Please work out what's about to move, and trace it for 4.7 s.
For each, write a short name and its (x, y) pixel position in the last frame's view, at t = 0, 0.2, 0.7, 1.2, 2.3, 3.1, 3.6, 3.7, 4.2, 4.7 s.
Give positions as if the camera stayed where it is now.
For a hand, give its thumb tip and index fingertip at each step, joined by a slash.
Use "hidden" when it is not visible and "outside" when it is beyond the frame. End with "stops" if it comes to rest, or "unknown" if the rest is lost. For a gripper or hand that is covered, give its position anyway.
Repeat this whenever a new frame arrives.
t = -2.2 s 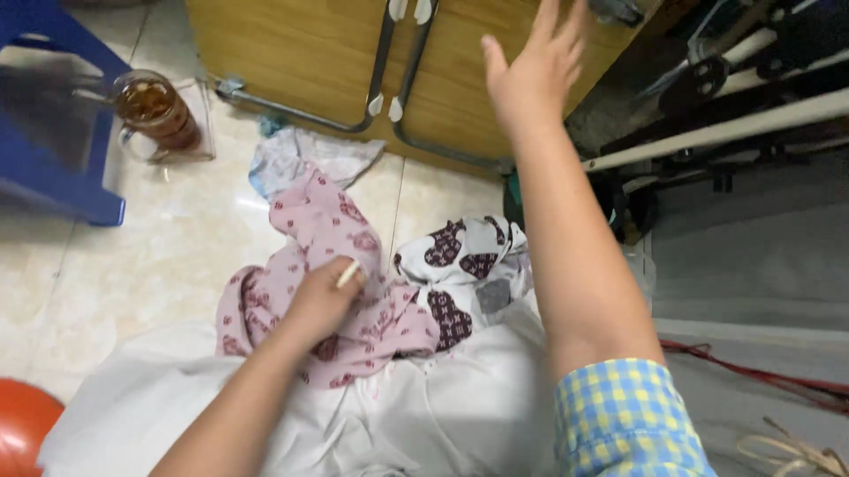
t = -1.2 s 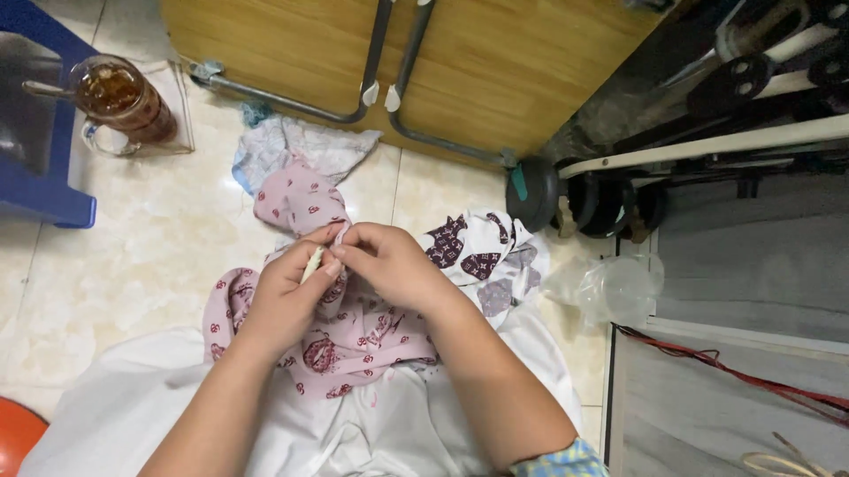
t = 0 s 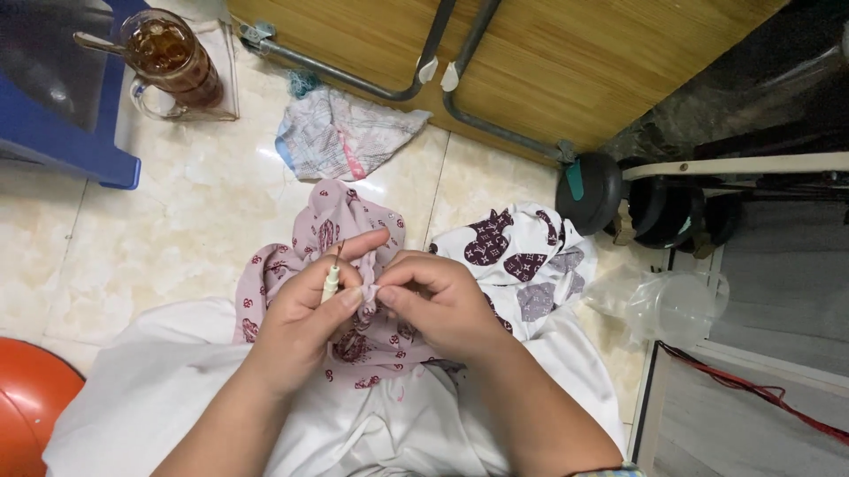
pink patterned garment: (349, 285) (347, 285) (348, 274) (334, 281) (394, 307) (361, 287) (358, 285) (355, 285) stops
white-handled seam ripper: (332, 280) (335, 288) (342, 295) (316, 351) (329, 298) (345, 301) (329, 331) (342, 348) (369, 322) (358, 329)
left hand: (358, 290)/(359, 302) (358, 295)/(356, 309) (355, 295)/(361, 305) (330, 376)/(322, 383) (352, 316)/(353, 330) (368, 307)/(369, 321) (354, 328)/(349, 303) (365, 347)/(357, 324) (363, 334)/(372, 335) (380, 334)/(369, 331)
right hand: (379, 291)/(371, 297) (393, 278)/(387, 285) (385, 279)/(381, 299) (370, 301)/(357, 253) (480, 236)/(478, 230) (381, 316)/(377, 312) (397, 299)/(396, 307) (400, 297)/(398, 306) (401, 296)/(399, 306) (389, 304)/(388, 312)

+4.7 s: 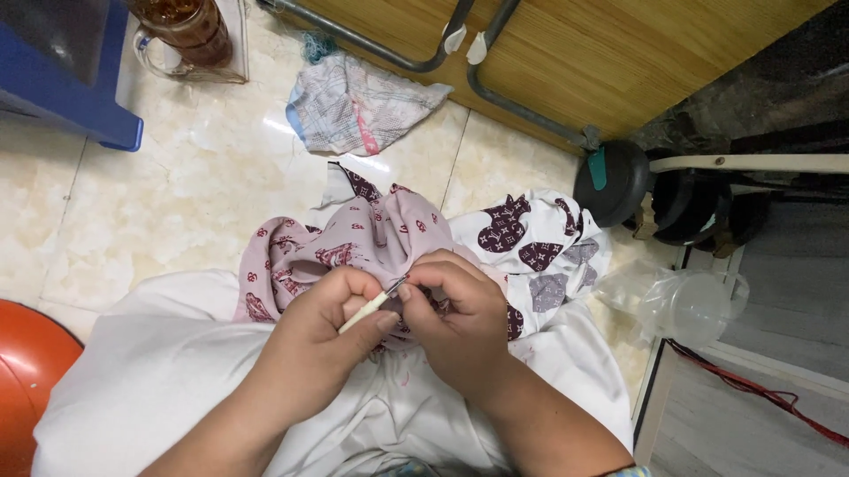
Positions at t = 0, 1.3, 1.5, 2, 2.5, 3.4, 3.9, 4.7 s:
white-handled seam ripper: (370, 307) (369, 298) (370, 302) (371, 302) (371, 302) (371, 303) (337, 299) (352, 321)
left hand: (392, 314)/(381, 311) (372, 312)/(376, 284) (372, 315)/(380, 289) (374, 314)/(386, 292) (372, 315)/(383, 288) (371, 313)/(379, 291) (358, 297)/(348, 291) (354, 321)/(352, 322)
right hand: (405, 284)/(404, 292) (409, 281)/(405, 288) (413, 278)/(409, 288) (412, 280)/(407, 288) (413, 280)/(407, 288) (404, 285)/(399, 293) (377, 302)/(374, 305) (389, 299)/(385, 305)

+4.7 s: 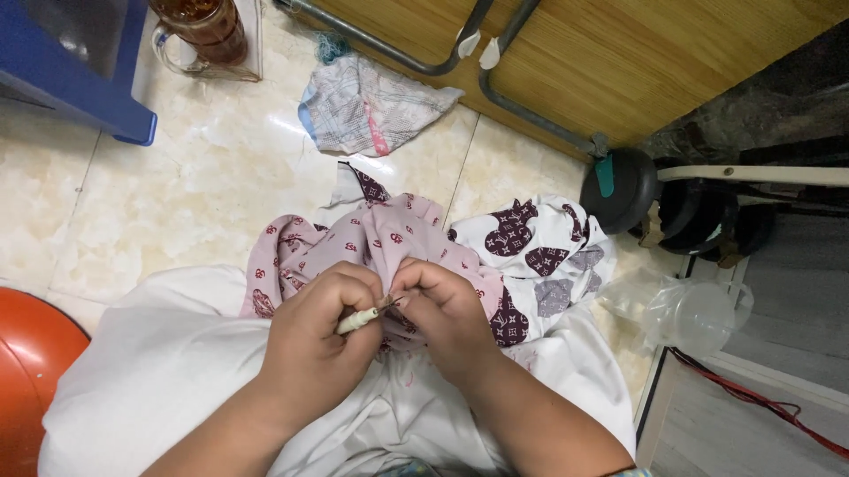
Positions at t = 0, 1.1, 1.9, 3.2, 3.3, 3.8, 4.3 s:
white-handled seam ripper: (363, 317) (333, 287) (380, 313) (383, 299) (384, 299) (362, 309) (382, 313)
left hand: (366, 317)/(364, 318) (372, 296)/(351, 292) (387, 322)/(404, 297) (381, 304)/(385, 295) (377, 304)/(383, 293) (380, 313)/(384, 287) (389, 324)/(392, 292)
right hand: (399, 297)/(395, 303) (401, 304)/(402, 307) (417, 289)/(419, 296) (404, 295)/(404, 303) (397, 301)/(396, 309) (412, 293)/(414, 294) (416, 290)/(416, 290)

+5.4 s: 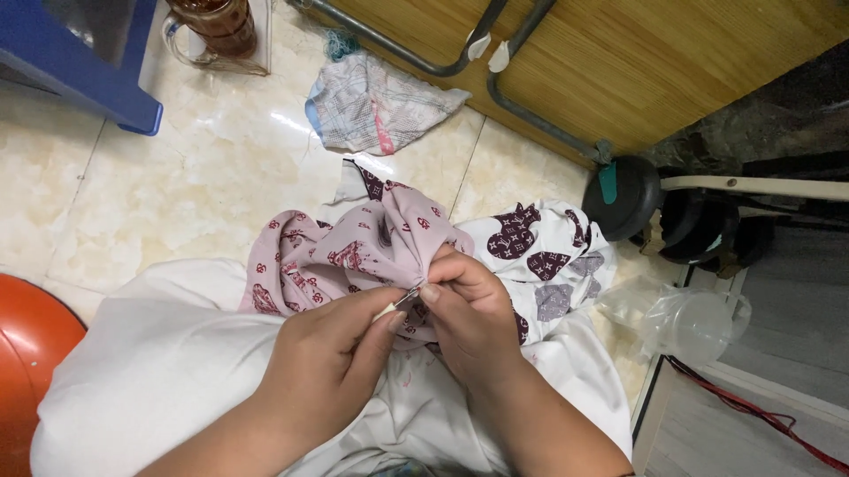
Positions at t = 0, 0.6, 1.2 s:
white-handled seam ripper: (387, 310) (386, 308) (351, 297)
left hand: (394, 319)/(404, 293) (392, 316)/(404, 293) (380, 293)/(365, 284)
right hand: (424, 288)/(423, 287) (423, 290)/(424, 289) (396, 303)/(400, 304)

